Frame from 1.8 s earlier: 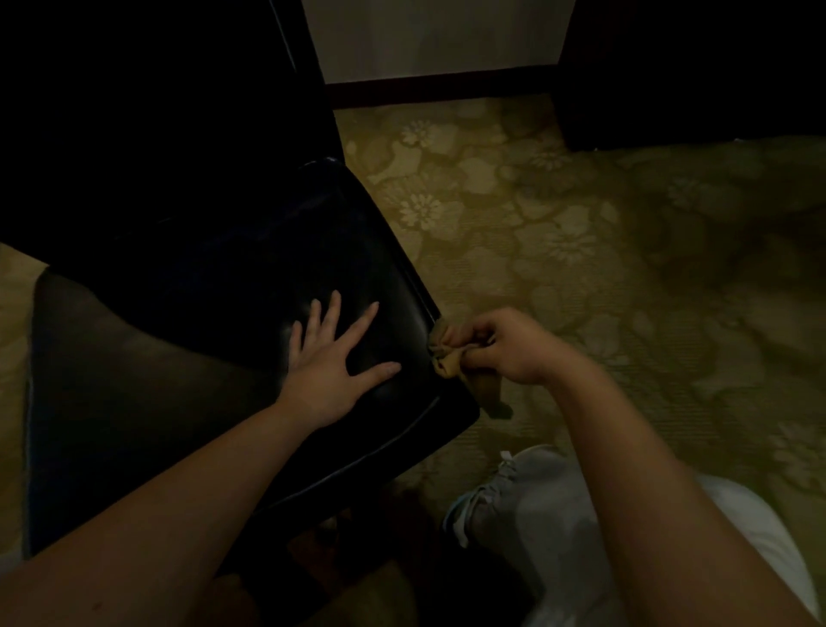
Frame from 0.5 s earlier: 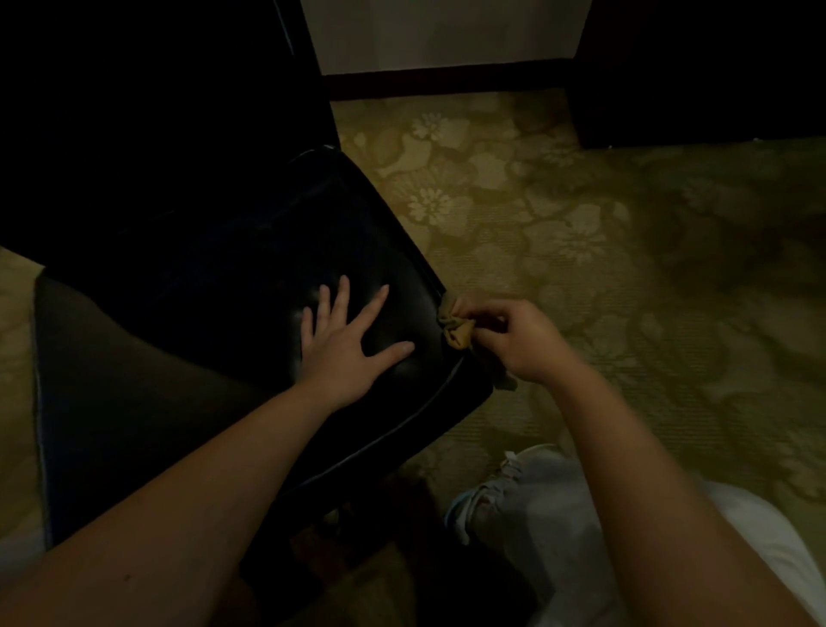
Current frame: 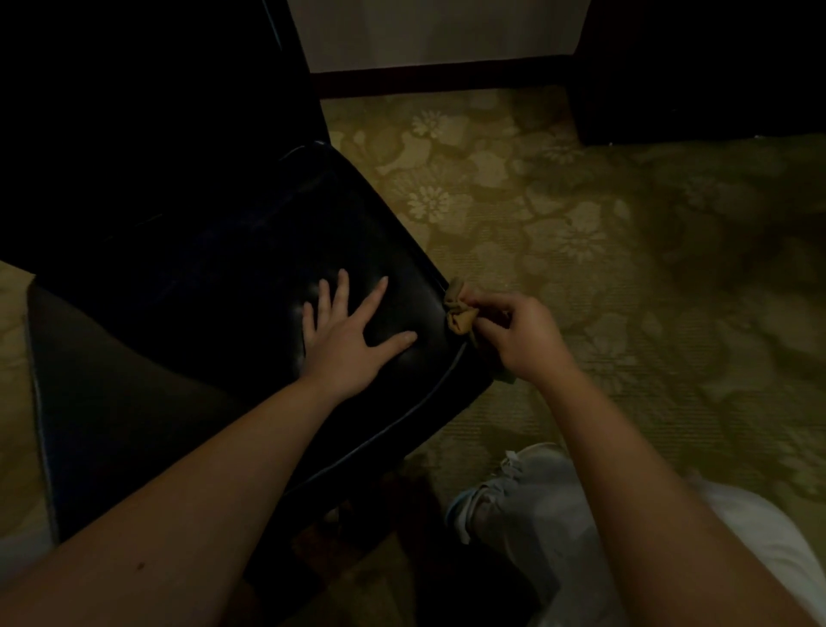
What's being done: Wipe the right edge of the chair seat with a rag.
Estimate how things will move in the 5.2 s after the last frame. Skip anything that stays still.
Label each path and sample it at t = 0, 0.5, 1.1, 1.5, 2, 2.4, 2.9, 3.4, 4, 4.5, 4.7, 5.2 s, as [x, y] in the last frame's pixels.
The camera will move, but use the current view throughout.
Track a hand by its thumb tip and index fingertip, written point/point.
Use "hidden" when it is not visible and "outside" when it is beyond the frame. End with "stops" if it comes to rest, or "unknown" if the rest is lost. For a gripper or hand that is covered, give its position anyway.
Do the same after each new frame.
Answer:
yellow-brown rag: [463, 315] [469, 314] [474, 308] [462, 305] [468, 298] [456, 308] [454, 306] [459, 298] [467, 293] [449, 302] [463, 290] [443, 306]
left hand: [412, 333]/[385, 276] [414, 323]/[384, 269] [418, 314]/[383, 261] [417, 310]/[383, 260] [418, 305]/[383, 256] [411, 303]/[381, 254] [381, 369]/[378, 309] [380, 369]/[380, 310] [383, 359]/[381, 302] stops
right hand: [475, 321]/[461, 298] [482, 318]/[471, 295] [485, 311]/[476, 292] [472, 315]/[467, 295] [476, 305]/[470, 283] [463, 318]/[457, 294] [460, 319]/[457, 300] [464, 309]/[463, 289] [473, 304]/[471, 283] [456, 315]/[452, 292] [473, 301]/[470, 279] [449, 318]/[443, 294]

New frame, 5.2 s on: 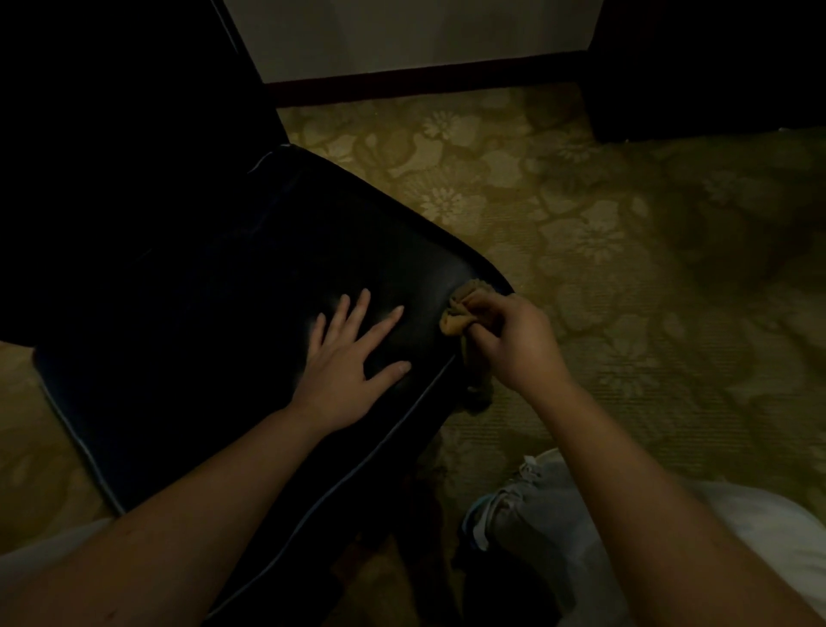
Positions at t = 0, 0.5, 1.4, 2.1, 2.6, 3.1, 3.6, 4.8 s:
yellow-brown rag: [463, 312] [453, 308] [472, 298] [458, 304] [465, 301] [476, 289] [469, 298] [461, 317]
left hand: [406, 362]/[400, 306] [408, 355]/[401, 300] [408, 354]/[401, 299] [411, 348]/[401, 292] [411, 343]/[401, 289] [411, 344]/[400, 291] [409, 348]/[400, 293] [413, 340]/[400, 286]
right hand: [470, 324]/[463, 300] [455, 326]/[454, 304] [477, 313]/[473, 294] [465, 319]/[455, 296] [473, 314]/[477, 289] [472, 302]/[481, 287] [455, 310]/[473, 302] [453, 332]/[464, 330]

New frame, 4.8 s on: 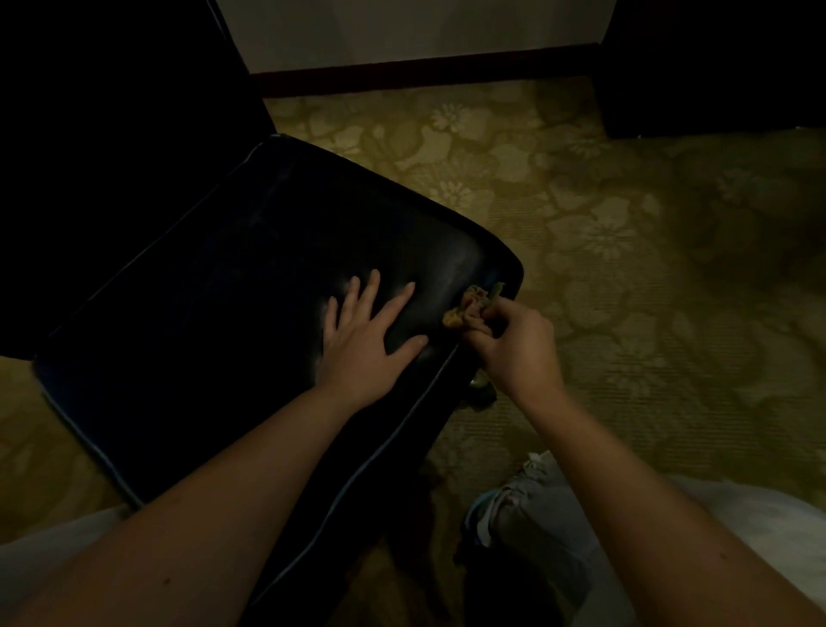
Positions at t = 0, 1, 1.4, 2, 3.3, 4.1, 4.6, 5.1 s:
yellow-brown rag: [472, 312] [477, 294] [473, 306] [474, 299] [455, 324] [449, 334] [451, 327] [460, 307]
left hand: [423, 334]/[411, 279] [423, 324]/[413, 271] [379, 389]/[379, 335] [376, 373]/[380, 327] [381, 366]/[383, 320] [383, 363]/[383, 316] [387, 357]/[385, 310] [390, 351]/[388, 306]
right hand: [464, 327]/[476, 325] [468, 309]/[478, 302] [462, 321]/[474, 316] [468, 308]/[477, 300] [448, 342]/[466, 335] [447, 351]/[458, 341] [449, 346]/[463, 338] [455, 322]/[464, 312]

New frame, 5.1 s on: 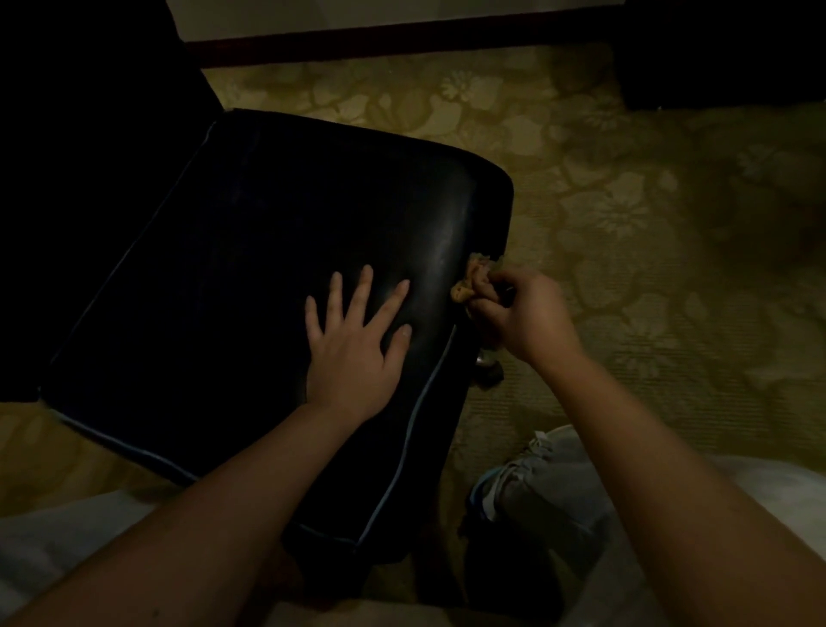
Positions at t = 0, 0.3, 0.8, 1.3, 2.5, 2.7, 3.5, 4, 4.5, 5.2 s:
yellow-brown rag: [476, 283] [465, 301] [466, 305] [477, 276] [446, 318] [438, 324] [448, 311] [457, 289] [461, 275] [456, 275]
left hand: [405, 327]/[402, 281] [404, 326]/[400, 280] [405, 327]/[400, 281] [407, 323]/[401, 276] [402, 335]/[399, 287] [404, 327]/[402, 280] [390, 391]/[398, 332] [402, 369]/[405, 317] [408, 361]/[398, 302] [416, 363]/[400, 300]
right hand: [471, 298]/[480, 288] [463, 318]/[471, 307] [464, 323]/[477, 314] [474, 292]/[480, 280] [448, 335]/[451, 321] [443, 341]/[442, 323] [449, 329]/[455, 314] [461, 313]/[458, 286] [462, 294]/[467, 266] [458, 294]/[463, 275]

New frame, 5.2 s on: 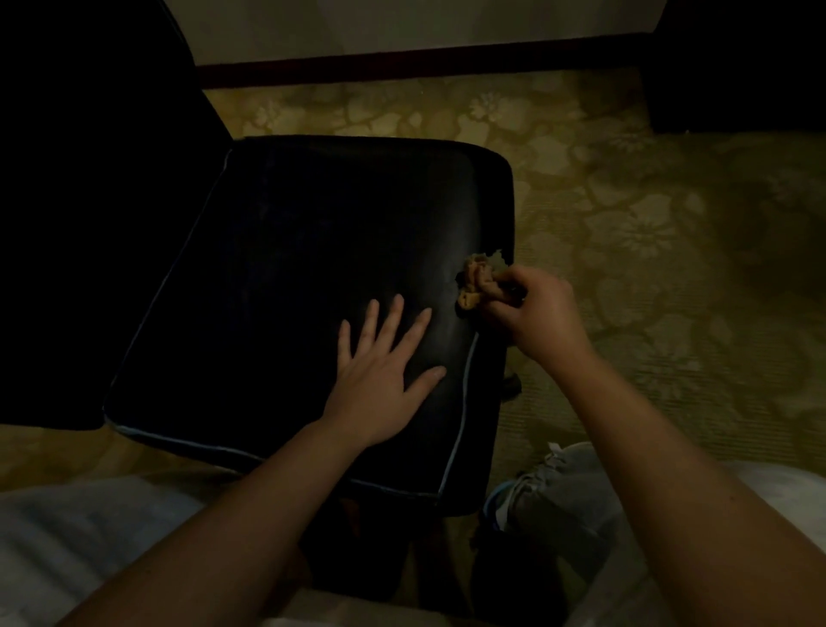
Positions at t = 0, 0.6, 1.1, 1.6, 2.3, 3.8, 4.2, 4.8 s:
yellow-brown rag: [481, 283] [481, 287] [479, 304] [477, 294] [481, 287] [489, 289] [487, 288] [494, 303]
left hand: [441, 364]/[428, 304] [443, 363]/[432, 305] [449, 353]/[435, 298] [450, 353]/[436, 297] [453, 343]/[437, 290] [463, 318]/[441, 271] [443, 350]/[436, 295] [447, 356]/[444, 302]
right hand: [483, 301]/[488, 284] [481, 307]/[488, 285] [480, 328]/[485, 306] [477, 317]/[483, 294] [477, 310]/[487, 290] [488, 312]/[497, 292] [490, 309]/[494, 287] [495, 324]/[500, 305]

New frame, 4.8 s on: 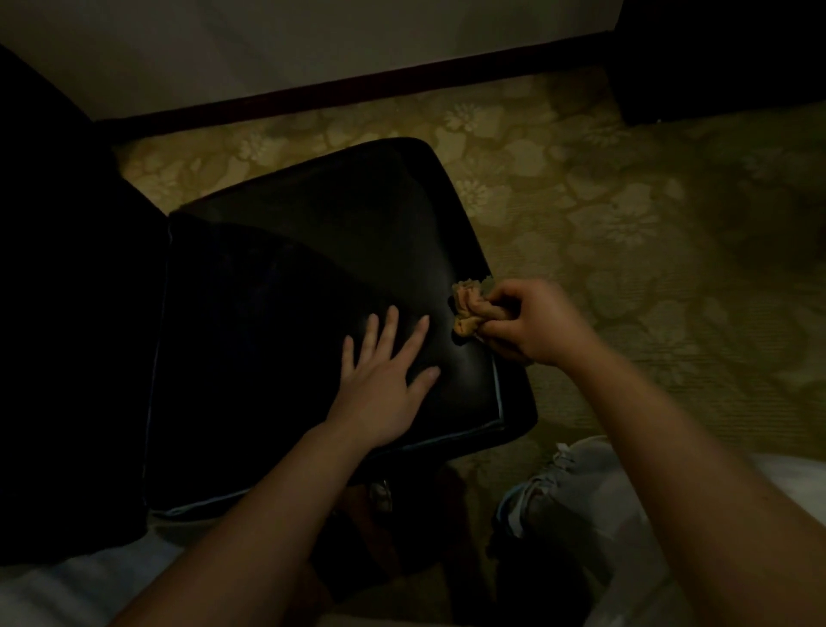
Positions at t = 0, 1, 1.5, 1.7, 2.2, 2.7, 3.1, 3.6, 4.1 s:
yellow-brown rag: [475, 309] [463, 301] [482, 311] [475, 298] [488, 306] [489, 303] [488, 301] [508, 289] [494, 282]
black leather swivel chair: [316, 323] [316, 320] [313, 320] [316, 320] [311, 319] [311, 318] [313, 316] [302, 314] [309, 308]
left hand: [434, 365]/[426, 313] [435, 362]/[426, 312] [441, 350]/[429, 302] [441, 349]/[428, 301] [448, 333]/[431, 289] [448, 329]/[430, 286] [448, 326]/[428, 283] [456, 301]/[429, 264] [460, 330]/[437, 357]
right hand: [479, 329]/[481, 310] [473, 316]/[469, 288] [492, 327]/[488, 313] [485, 313]/[484, 293] [501, 323]/[497, 308] [500, 319]/[495, 300] [499, 317]/[492, 298] [519, 305]/[514, 287] [506, 297]/[502, 275]

